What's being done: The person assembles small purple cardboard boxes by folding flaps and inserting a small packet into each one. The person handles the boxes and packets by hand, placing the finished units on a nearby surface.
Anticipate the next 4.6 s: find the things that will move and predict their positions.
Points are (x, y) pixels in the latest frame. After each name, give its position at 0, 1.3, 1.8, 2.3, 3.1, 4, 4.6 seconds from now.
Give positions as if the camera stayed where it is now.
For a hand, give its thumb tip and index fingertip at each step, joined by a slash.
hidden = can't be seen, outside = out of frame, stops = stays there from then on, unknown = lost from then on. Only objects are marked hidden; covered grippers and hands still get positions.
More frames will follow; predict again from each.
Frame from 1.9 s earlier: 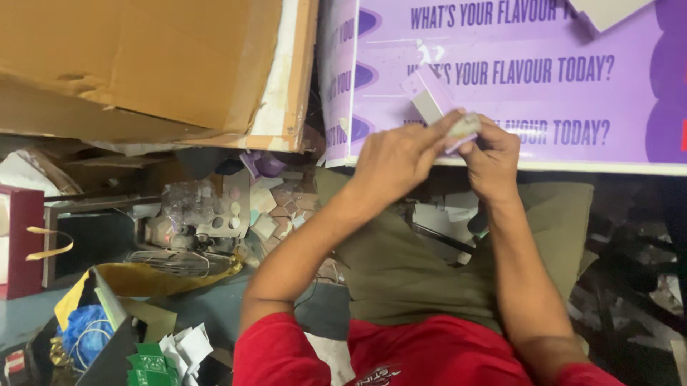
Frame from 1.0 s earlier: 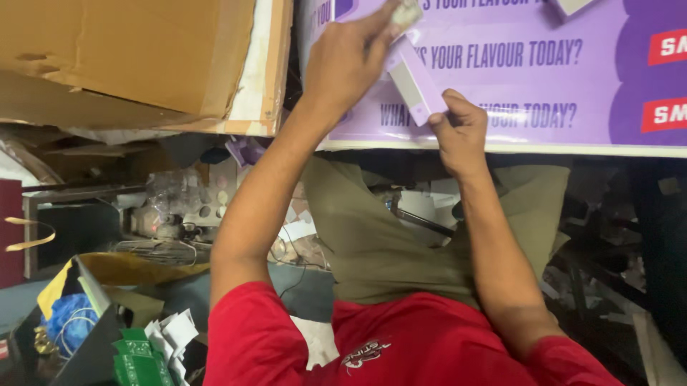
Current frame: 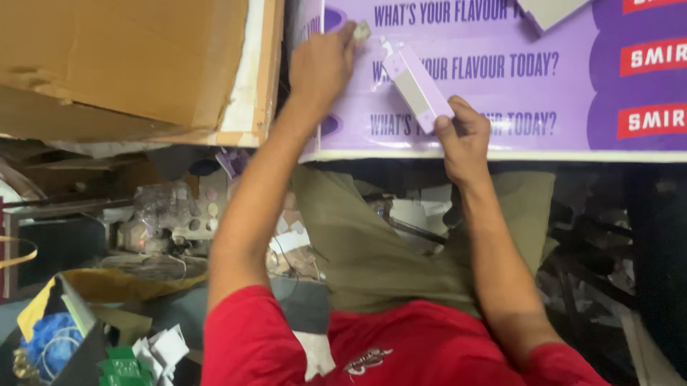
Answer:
flat metal tool with taped tip: (360, 32) (378, 23) (377, 23) (378, 24) (372, 27) (364, 26) (425, 56)
small purple cardboard box tray with notch: (552, 11) (552, 11) (552, 11) (552, 11) outside (482, 62) (472, 65)
left hand: (358, 46)/(354, 27) (373, 49)/(365, 28) (376, 50)/(365, 26) (375, 52)/(365, 28) (363, 48)/(358, 33) (356, 52)/(353, 41) (400, 77)/(408, 56)

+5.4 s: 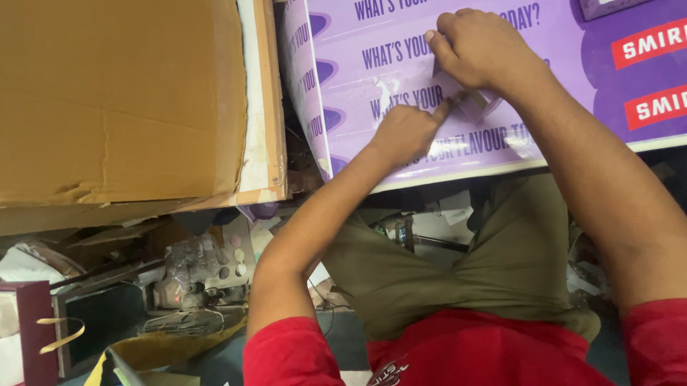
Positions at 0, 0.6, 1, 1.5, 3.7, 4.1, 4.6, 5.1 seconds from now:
flat metal tool with taped tip: (456, 100) (433, 85) (440, 84) (471, 109) (437, 150) (419, 121) (407, 88) (471, 147)
small purple cardboard box tray with notch: (472, 91) (456, 100) (467, 86) (454, 90) hidden (475, 97) (462, 98) (469, 87)
left hand: (425, 129)/(450, 93) (423, 106)/(436, 77) (424, 104)/(439, 76) (446, 131)/(464, 107) (432, 164)/(433, 138) (404, 139)/(407, 113) (393, 110)/(399, 78) (444, 166)/(462, 135)

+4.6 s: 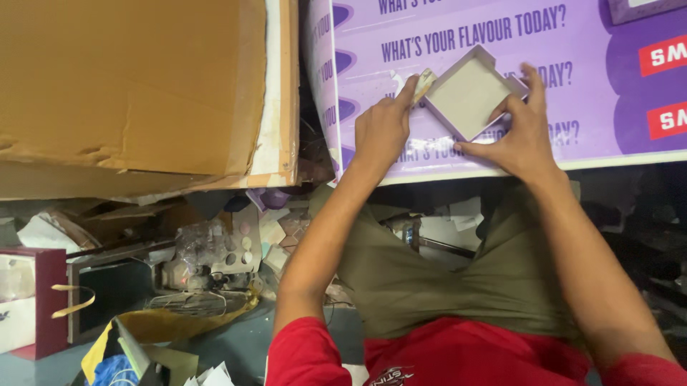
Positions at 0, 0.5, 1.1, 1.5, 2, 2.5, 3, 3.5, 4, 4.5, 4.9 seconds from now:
flat metal tool with taped tip: (422, 86) (482, 150) (390, 76) (418, 86) (452, 127) (425, 174) (408, 149) (422, 95) (361, 85) (417, 80) (453, 117)
small purple cardboard box tray with notch: (472, 94) (472, 93) (471, 94) (472, 93) (472, 93) (474, 89) (479, 75) (428, 129) (422, 128) (431, 122) (423, 112)
left hand: (406, 107)/(415, 75) (453, 167)/(474, 137) (378, 101)/(389, 71) (397, 108)/(413, 79) (420, 145)/(447, 124) (414, 186)/(415, 161) (400, 161)/(393, 133) (412, 123)/(415, 91) (363, 88)/(354, 75) (410, 100)/(407, 73) (424, 135)/(430, 106)
right hand: (460, 147)/(493, 110) (462, 143)/(497, 119) (460, 146)/(497, 117) (459, 147)/(496, 117) (462, 146)/(494, 119) (466, 140)/(471, 133) (516, 96)/(509, 100) (448, 148)/(439, 134) (449, 149)/(439, 132) (456, 138)/(443, 121) (457, 137)/(446, 130)

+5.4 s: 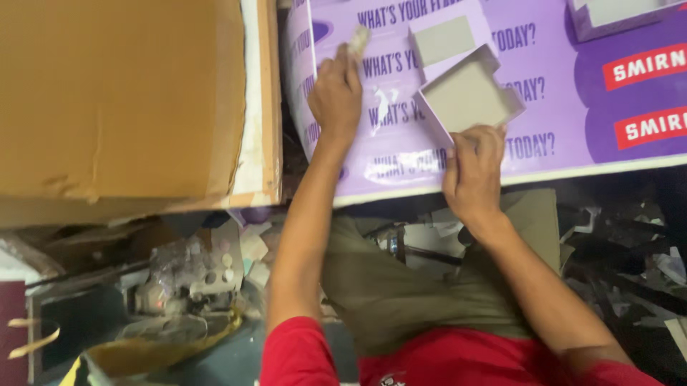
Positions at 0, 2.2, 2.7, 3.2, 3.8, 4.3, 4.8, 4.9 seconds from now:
flat metal tool with taped tip: (357, 43) outside outside outside outside (420, 32) (410, 28) (393, 14)
small purple cardboard box tray with grey base: (449, 41) (449, 41) (449, 41) (454, 40) (463, 74) (459, 71) (454, 65) (459, 67)
left hand: (349, 61)/(344, 44) outside/(340, 5) outside/(341, 5) outside/(339, 6) (349, 0)/(340, 9) (406, 59)/(407, 40) (400, 56)/(403, 21) (393, 37)/(392, 4)

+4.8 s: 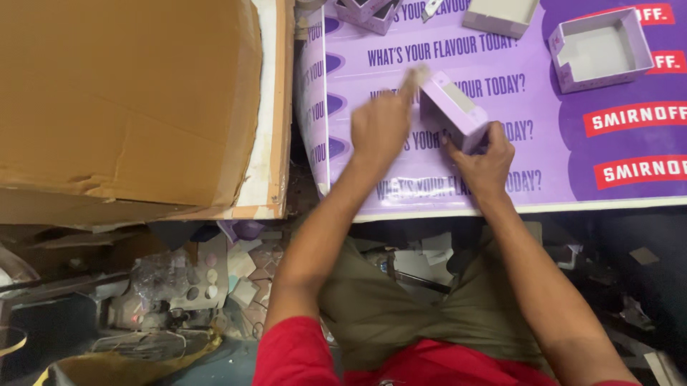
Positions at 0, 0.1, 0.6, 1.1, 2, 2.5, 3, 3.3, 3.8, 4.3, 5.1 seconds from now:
flat metal tool with taped tip: (418, 77) (403, 64) (456, 107) (428, 127) (384, 127) (391, 134) (381, 123) (386, 122) (390, 113) (409, 145) (381, 109)
small purple cardboard box tray with grey base: (453, 110) (458, 113) (460, 116) (467, 102) (425, 112) (406, 110) (418, 112) (418, 115) (416, 121) stops
left hand: (407, 100)/(412, 70) (402, 83)/(403, 55) (448, 127)/(452, 106) (418, 150)/(420, 127) (385, 146)/(371, 126) (384, 146)/(377, 132) (373, 148)/(374, 127) (372, 137)/(377, 115) (377, 134)/(378, 130) (393, 151)/(393, 146) (378, 124)/(369, 118)
right hand: (444, 140)/(476, 133) (445, 138)/(476, 128) (446, 142)/(475, 124) (459, 126)/(487, 109) (420, 66)/(440, 56) (379, 34)/(399, 45) (384, 80)/(396, 56) (379, 75)/(387, 65) (377, 79)/(388, 71) (378, 79)/(389, 71) (374, 86)/(388, 76)

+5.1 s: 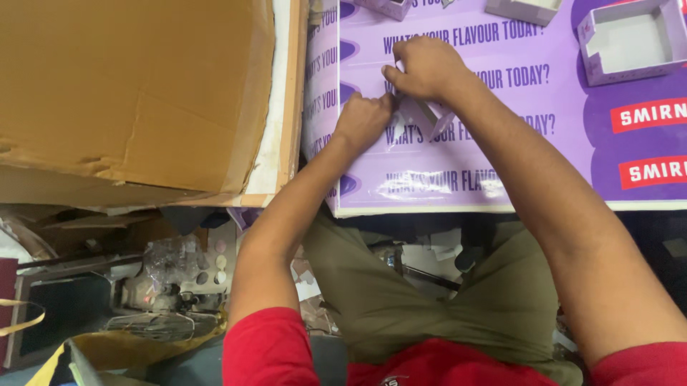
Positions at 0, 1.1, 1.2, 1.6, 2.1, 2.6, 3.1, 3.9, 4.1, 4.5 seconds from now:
flat metal tool with taped tip: (395, 99) (397, 98) (405, 115) (416, 132) (403, 104) (390, 133) (386, 129) (423, 118) (412, 104) (415, 106)
small purple cardboard box tray with grey base: (426, 113) (427, 112) (428, 111) (426, 110) (429, 109) (463, 85) (436, 99) (430, 147) (425, 147) (423, 154)
left hand: (391, 114)/(383, 108) (383, 111)/(384, 107) (392, 125)/(391, 121) (412, 136)/(404, 134) (391, 122)/(395, 117) (390, 128)/(390, 149) (382, 118)/(394, 128) (412, 124)/(419, 103) (395, 120)/(400, 98) (406, 115)/(405, 98)
right hand: (388, 74)/(404, 64) (381, 58)/(403, 68) (382, 55)/(405, 67) (385, 53)/(404, 63) (387, 57)/(406, 60) (441, 46)/(464, 14) (443, 133)/(442, 129) (437, 174)/(430, 155) (432, 177)/(426, 159) (427, 178)/(423, 163)

